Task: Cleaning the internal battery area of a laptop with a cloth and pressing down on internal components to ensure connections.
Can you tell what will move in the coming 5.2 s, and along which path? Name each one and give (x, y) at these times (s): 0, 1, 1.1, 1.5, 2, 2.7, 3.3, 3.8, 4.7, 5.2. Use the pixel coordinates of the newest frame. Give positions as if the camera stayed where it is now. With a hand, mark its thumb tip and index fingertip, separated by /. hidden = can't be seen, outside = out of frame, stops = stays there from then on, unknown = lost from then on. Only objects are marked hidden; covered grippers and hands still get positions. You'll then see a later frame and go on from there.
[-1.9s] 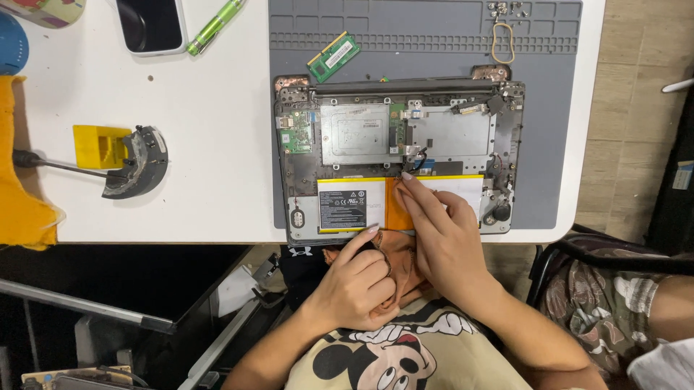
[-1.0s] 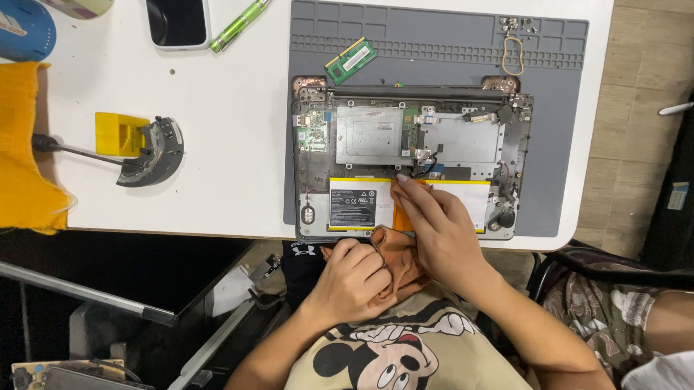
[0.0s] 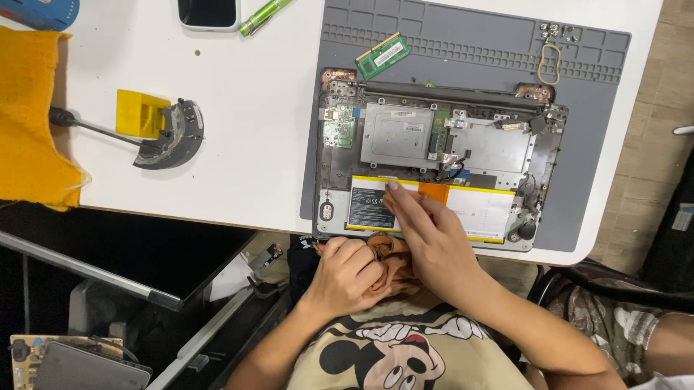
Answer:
orange cloth: (393, 265) (390, 266) (389, 266) (387, 271) (390, 266) (381, 273) (379, 273) (404, 271) (373, 266) (569, 298)
left hand: (395, 274)/(371, 276) (389, 272)/(368, 275) (388, 274)/(367, 275) (389, 276)/(366, 275) (387, 282)/(366, 273) (379, 270)/(358, 277) (377, 273)/(356, 277) (389, 293)/(363, 285) (352, 280)/(333, 292) (538, 325)/(527, 299)
right hand: (415, 226)/(386, 197) (399, 214)/(374, 187) (391, 218)/(363, 193) (391, 263)/(366, 232) (409, 216)/(384, 187) (374, 218)/(345, 200) (390, 266)/(372, 238) (452, 260)/(428, 250) (423, 273)/(403, 267) (665, 298)/(645, 280)

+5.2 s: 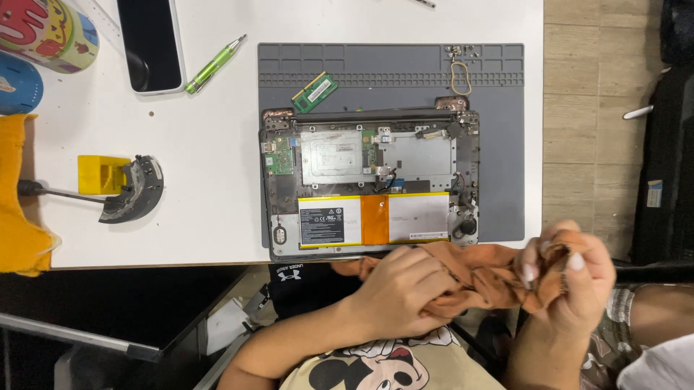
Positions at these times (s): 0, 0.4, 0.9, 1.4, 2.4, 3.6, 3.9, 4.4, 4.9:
orange cloth: (493, 276) (639, 250) (537, 218) (525, 227) (533, 213) (510, 230) (506, 232) (503, 227) (509, 213)
left hand: (466, 306)/(455, 283) (562, 271)/(574, 256) (507, 226)/(515, 222) (500, 242)/(509, 226) (287, 230)/(292, 232) (309, 225)/(317, 227) (309, 226)/(318, 228) (350, 233)/(362, 237) (364, 235)/(379, 239)

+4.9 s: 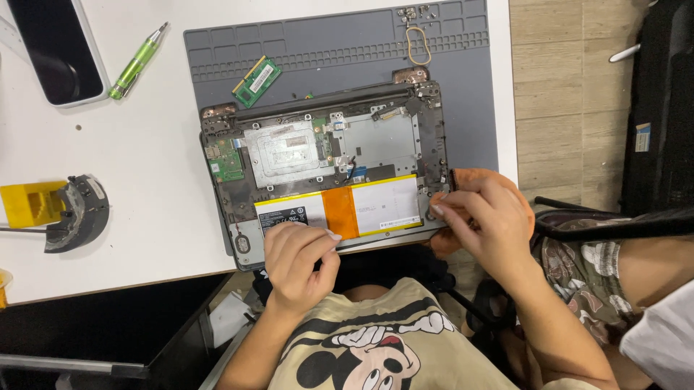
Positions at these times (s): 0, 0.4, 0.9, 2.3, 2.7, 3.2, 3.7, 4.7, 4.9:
orange cloth: (479, 193) (477, 199) (491, 194) (489, 210) (497, 193) (491, 195) (489, 198) (489, 208) (501, 219)
small black wired speaker: (438, 208) (438, 208) (438, 208) (438, 208) (435, 205) (432, 201) (428, 197) (407, 178) (404, 180)
left hand: (325, 236)/(340, 240) (337, 237)/(354, 241) (344, 233)/(360, 237) (410, 214)/(407, 212) (433, 223)/(439, 213) (434, 234)/(432, 211) (433, 200)/(424, 195) (405, 180)/(404, 184) (402, 181)/(402, 183)
right hand: (440, 198)/(447, 196) (458, 190)/(465, 186) (451, 216)/(455, 210) (474, 228)/(474, 204) (458, 219)/(455, 212) (454, 214)/(446, 205) (448, 220)/(446, 206) (441, 242)/(425, 223) (454, 244)/(439, 228)

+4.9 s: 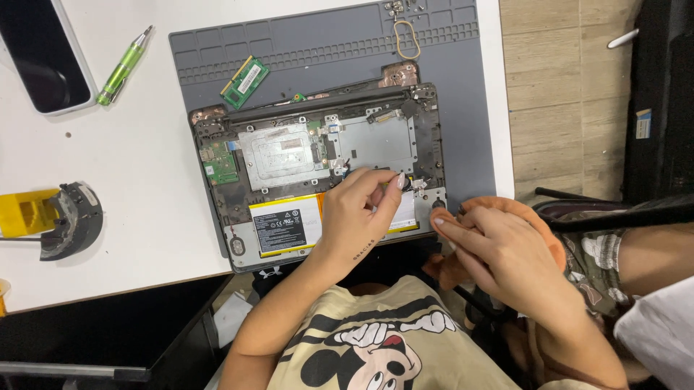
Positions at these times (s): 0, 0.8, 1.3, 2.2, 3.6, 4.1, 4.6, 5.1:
orange cloth: (499, 214) (486, 202) (496, 200) (519, 206) (496, 213) (501, 213) (494, 207) (474, 205)
small black wired speaker: (399, 178) (403, 183) (401, 182) (402, 184) (405, 185) (405, 185) (405, 186) (424, 225)
left hand: (397, 179)/(397, 181) (402, 184)/(400, 185) (399, 186)/(400, 185) (399, 186)/(400, 183) (399, 187)/(400, 185) (399, 188)/(400, 187) (400, 189)/(400, 188) (444, 242)/(440, 235)
right hand: (452, 242)/(437, 225) (448, 232)/(423, 214) (458, 225)/(429, 203) (481, 224)/(455, 196) (463, 241)/(436, 216) (469, 240)/(439, 232) (474, 232)/(439, 218) (471, 198)/(444, 193)

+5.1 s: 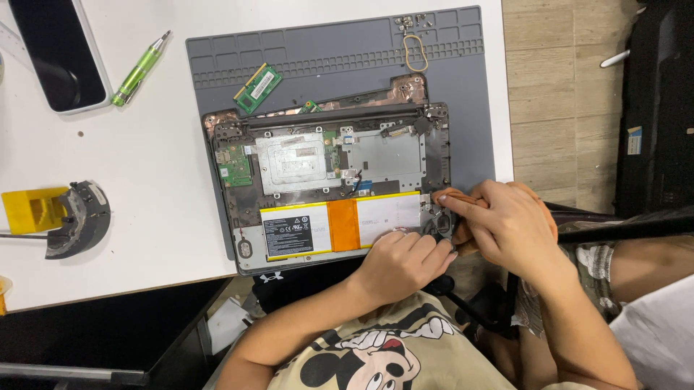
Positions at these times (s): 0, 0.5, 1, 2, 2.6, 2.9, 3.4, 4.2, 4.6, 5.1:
orange cloth: (477, 214) (472, 221) (477, 212) (467, 219) (462, 220) (461, 223) (462, 224) (469, 225) stops
left hand: (449, 249)/(446, 243) (442, 255)/(438, 247) stops
right hand: (475, 208)/(448, 202) (482, 195)/(453, 198) (474, 203)/(449, 202) (457, 196)/(433, 180) (468, 200)/(443, 186) (466, 197)/(445, 181) (465, 189)/(446, 169) (464, 168)/(440, 146) (462, 169)/(436, 148) (463, 164)/(437, 142)

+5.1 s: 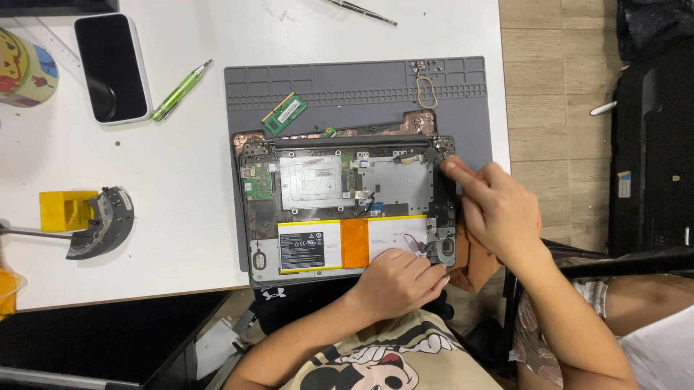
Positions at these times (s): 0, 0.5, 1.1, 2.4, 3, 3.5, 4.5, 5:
orange cloth: (474, 247) (475, 238) (476, 249) (484, 237) (487, 225) (478, 205) (485, 225) (470, 195)
left hand: (444, 276)/(440, 269) (443, 274)/(440, 269) (443, 274)/(440, 268) (446, 276)/(436, 271) (446, 277)/(436, 273) (444, 275)/(433, 273) (442, 272)/(428, 273) (438, 268)/(425, 270)
right hand: (468, 190)/(445, 170) (488, 206)/(466, 191) (471, 227)/(463, 220) (472, 172)/(449, 150) (486, 151)/(470, 133) (407, 201)/(380, 189) (430, 188)/(412, 161) (391, 177)/(370, 159)

